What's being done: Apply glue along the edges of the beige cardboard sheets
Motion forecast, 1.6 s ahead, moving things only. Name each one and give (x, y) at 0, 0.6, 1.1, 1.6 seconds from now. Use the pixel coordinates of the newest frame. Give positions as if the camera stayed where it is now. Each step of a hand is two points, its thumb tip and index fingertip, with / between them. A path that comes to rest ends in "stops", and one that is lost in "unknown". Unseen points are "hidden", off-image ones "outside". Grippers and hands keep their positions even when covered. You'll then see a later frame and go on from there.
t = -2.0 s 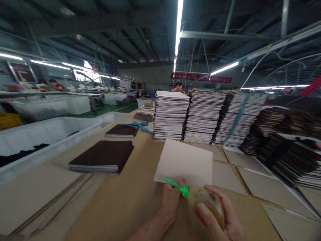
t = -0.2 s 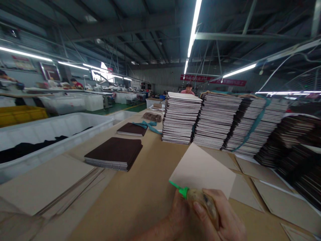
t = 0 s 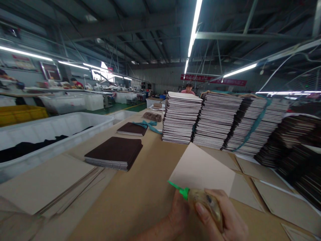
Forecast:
glue bottle with green nozzle: (204, 204) (203, 203) (213, 193) (212, 191)
right hand: (202, 204)/(202, 194) (203, 203)/(205, 192) (209, 196)/(213, 185) (210, 192)/(215, 182)

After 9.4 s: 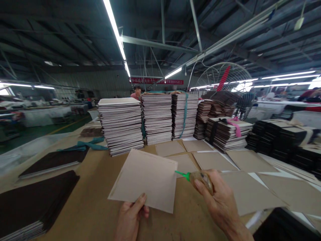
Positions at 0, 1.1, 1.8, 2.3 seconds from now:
glue bottle with green nozzle: (199, 180) (198, 191) (197, 196) (197, 203)
left hand: (148, 194)/(147, 205) (146, 193)/(144, 199) stops
right hand: (199, 179)/(200, 177) (198, 193)/(200, 188) (196, 199)/(196, 193) (197, 203)/(196, 197)

